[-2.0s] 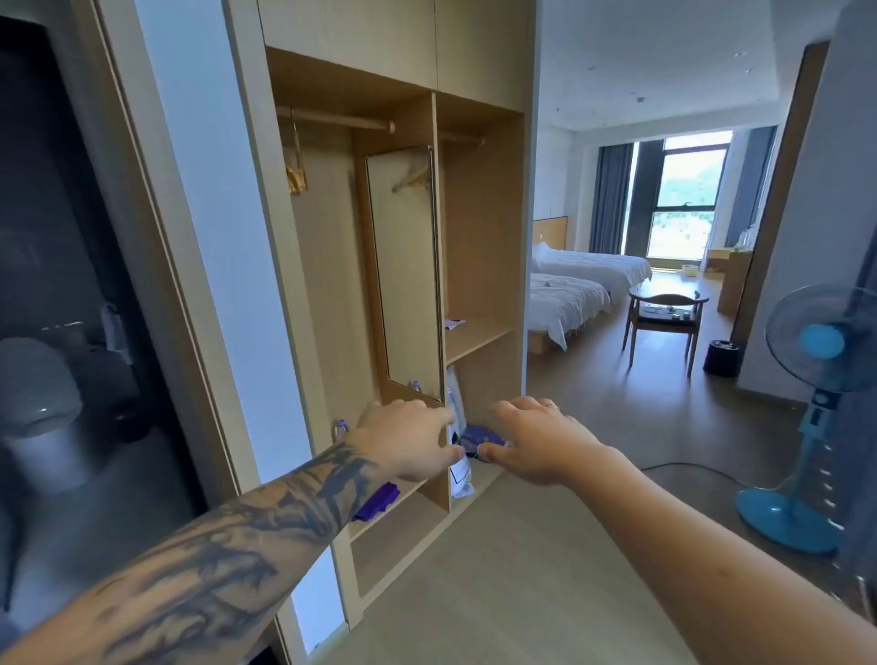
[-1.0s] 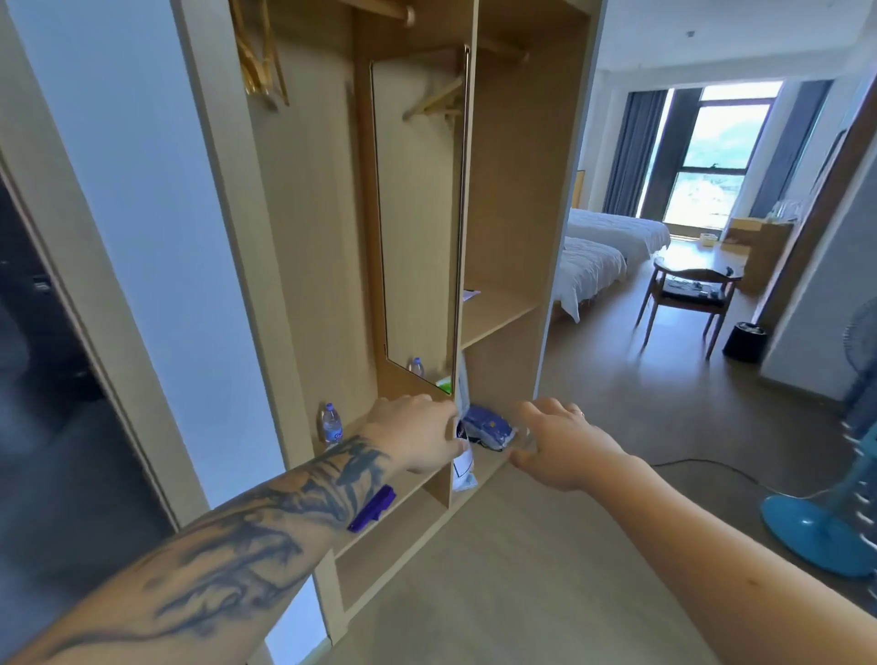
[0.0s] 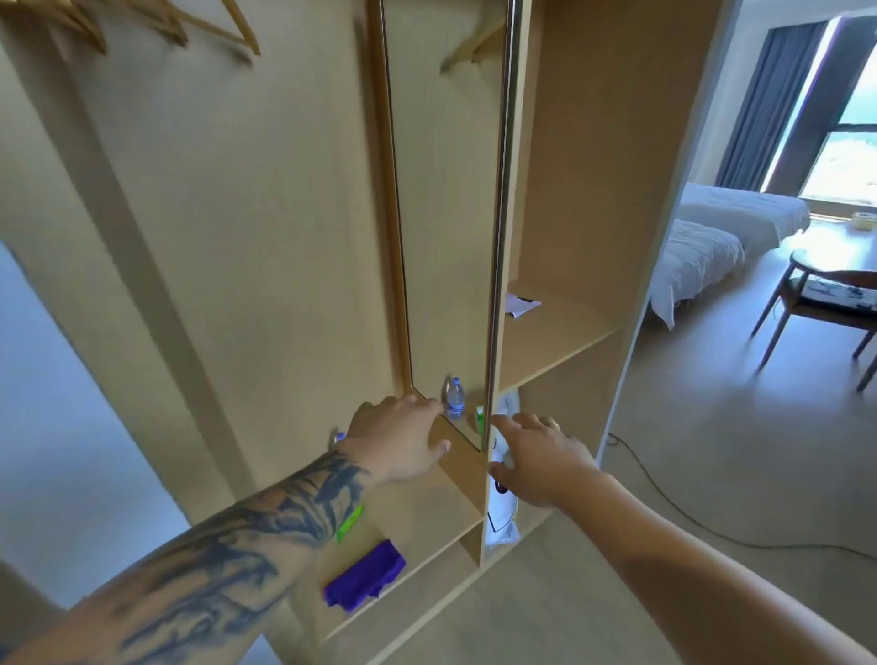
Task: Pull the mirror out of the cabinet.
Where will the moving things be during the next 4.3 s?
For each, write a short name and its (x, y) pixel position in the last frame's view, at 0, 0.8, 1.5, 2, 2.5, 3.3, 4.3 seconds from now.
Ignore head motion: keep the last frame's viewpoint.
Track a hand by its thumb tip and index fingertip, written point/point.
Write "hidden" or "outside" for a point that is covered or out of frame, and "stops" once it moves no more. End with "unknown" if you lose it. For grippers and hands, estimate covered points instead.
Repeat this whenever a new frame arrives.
tall metal-framed mirror: (447, 233) (447, 233) (447, 233) (462, 234) (492, 235) (514, 246) (504, 224)
left hand: (449, 439)/(439, 408) (459, 329)/(446, 307) (443, 285)/(428, 271) (456, 298)/(439, 284) (495, 308)/(470, 289) (536, 325)/(507, 310) (485, 282)/(454, 232)
right hand: (490, 462)/(493, 415) (499, 343)/(509, 321) (488, 286)/(501, 280) (498, 292)/(511, 290) (542, 306)/(548, 299) (593, 302)/(603, 301) (590, 282)/(593, 281)

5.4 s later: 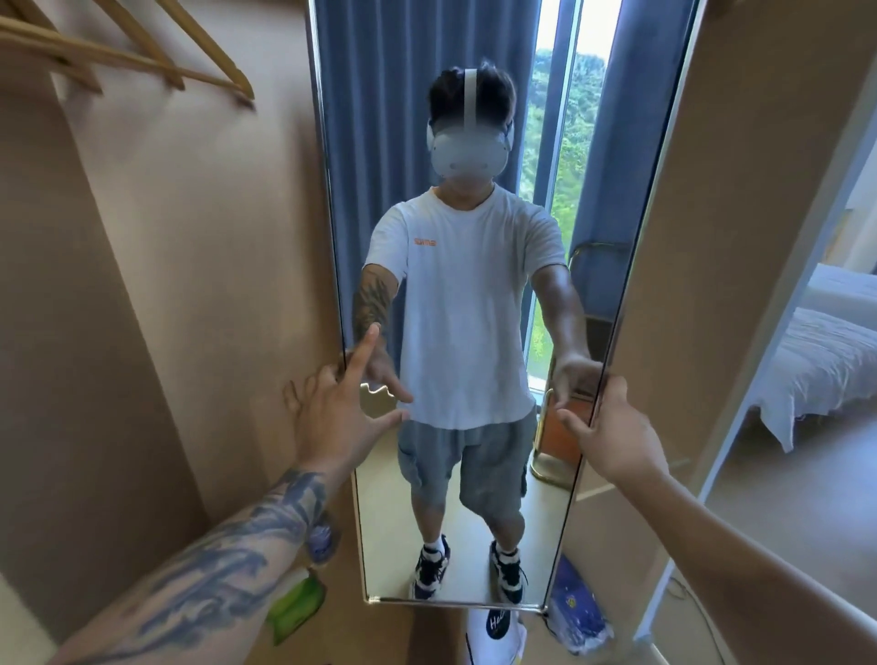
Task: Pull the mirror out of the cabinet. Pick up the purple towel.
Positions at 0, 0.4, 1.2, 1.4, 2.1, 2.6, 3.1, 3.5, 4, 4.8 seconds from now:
left hand: (410, 404)/(364, 321) (408, 413)/(364, 335) (427, 415)/(385, 344) (434, 418)/(393, 351) (446, 600)/(408, 544) outside outside outside outside outside
right hand: (563, 410)/(598, 395) (561, 401)/(593, 379) (563, 414)/(574, 360) (566, 424)/(576, 365) (526, 515)/(516, 453) outside/(439, 605) outside outside outside outside

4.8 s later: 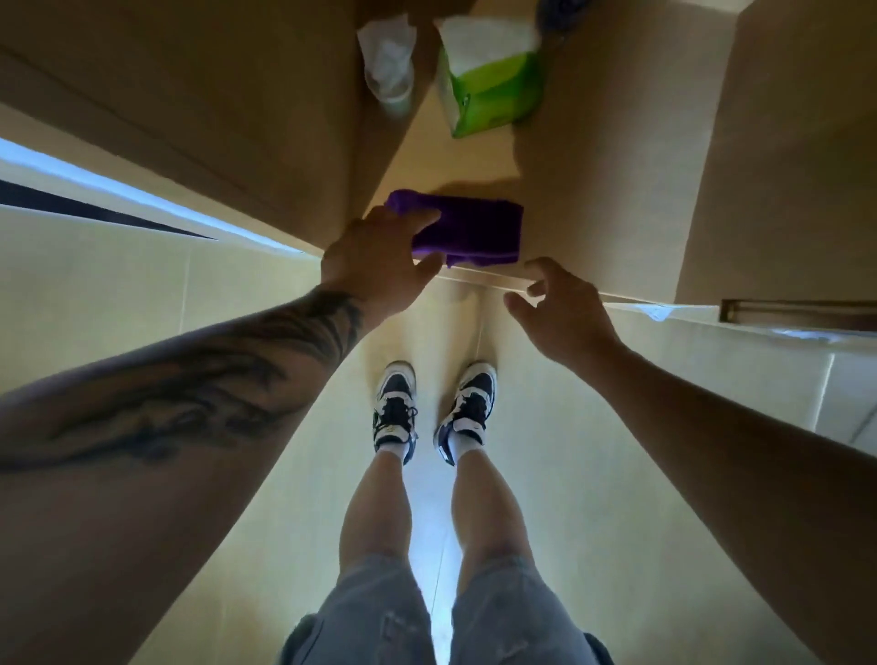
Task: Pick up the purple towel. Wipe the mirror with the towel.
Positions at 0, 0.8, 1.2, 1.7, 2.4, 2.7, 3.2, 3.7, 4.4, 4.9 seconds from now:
purple towel: (459, 228) (462, 232) (461, 244) (416, 217) (761, 620) outside hidden hidden hidden hidden
left hand: (441, 254)/(433, 206) (415, 213)/(424, 198) (373, 214)/(398, 174) (71, 106)/(96, 68) unknown
right hand: (505, 297)/(520, 272) (503, 234)/(508, 220) (523, 255)/(527, 249) (573, 216)/(564, 220) outside unknown

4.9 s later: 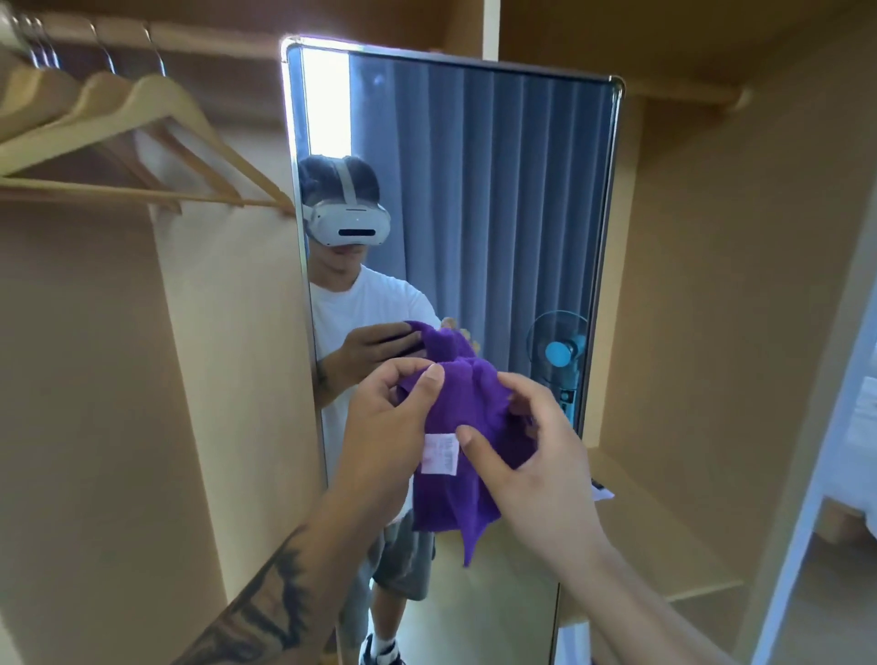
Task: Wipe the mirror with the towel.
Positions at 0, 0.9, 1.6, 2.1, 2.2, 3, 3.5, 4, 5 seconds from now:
purple towel: (466, 439) (394, 468) (404, 448) (420, 353) (422, 338) (416, 187) (484, 201) (498, 184) (553, 208)
left hand: (434, 370)/(439, 372) (406, 338)/(413, 349) (417, 374)/(415, 376) (407, 288)/(425, 287) (414, 274)/(421, 272) (302, 166)/(297, 111) (297, 184)/(291, 141) (292, 177)/(286, 126) (297, 195)/(284, 157)
right hand: (462, 432)/(495, 377) (397, 430)/(428, 457) (465, 350)/(444, 365) (423, 354)/(439, 296) (425, 337)/(435, 284) (381, 171)/(371, 104) (465, 191)/(470, 123) (460, 156)/(480, 95) (548, 190)/(564, 127)

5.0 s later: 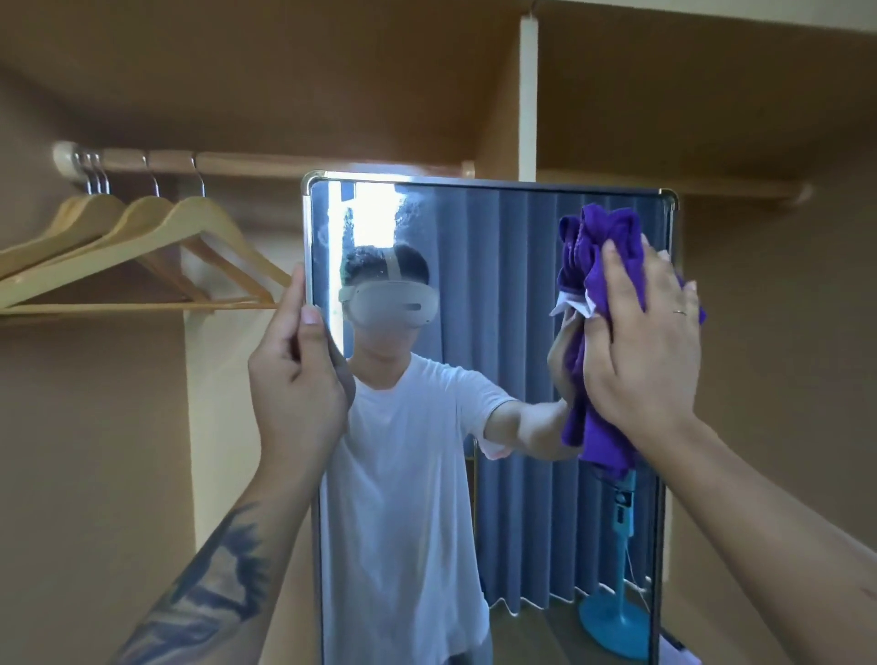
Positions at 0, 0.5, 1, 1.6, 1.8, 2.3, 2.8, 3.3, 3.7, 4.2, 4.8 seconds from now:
purple towel: (610, 329) (483, 354) (517, 385) (562, 374) (477, 375) (438, 407) (618, 402) (473, 407) (462, 438) (589, 418) (476, 412)
left hand: (310, 322)/(300, 280) (312, 322)/(298, 276) (307, 344)/(299, 303) (311, 348)/(307, 312) (303, 341)/(306, 307) (303, 346)/(307, 307) (320, 356)/(302, 307) (315, 389)/(306, 336) (315, 394)/(302, 344) (317, 402)/(297, 350) (313, 404)/(296, 352)
right hand: (603, 309)/(617, 240) (424, 337)/(437, 271) (494, 409)/(465, 360) (531, 335)/(561, 285) (425, 354)/(446, 293) (416, 418)/(392, 360) (608, 386)/(621, 323) (413, 396)/(434, 327) (441, 459)/(422, 406) (570, 401)/(595, 366) (447, 430)/(448, 371)

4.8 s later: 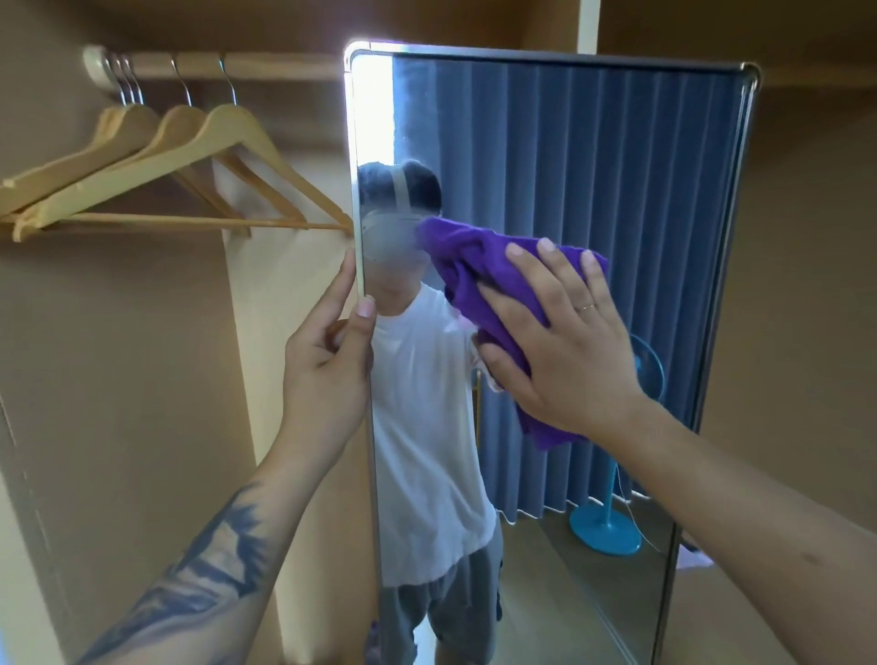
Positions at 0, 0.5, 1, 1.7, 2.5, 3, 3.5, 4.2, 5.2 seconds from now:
purple towel: (521, 313) (652, 315) (492, 291) (649, 317) (625, 331) (491, 285) (527, 272) (441, 231) (582, 199)
right hand: (492, 330)/(493, 272) (639, 308)/(656, 264) (478, 302)/(465, 264) (645, 324)/(638, 287) (610, 348)/(610, 313) (481, 300)/(473, 267) (524, 283)/(513, 255) (436, 255)/(425, 212) (569, 210)/(582, 164)

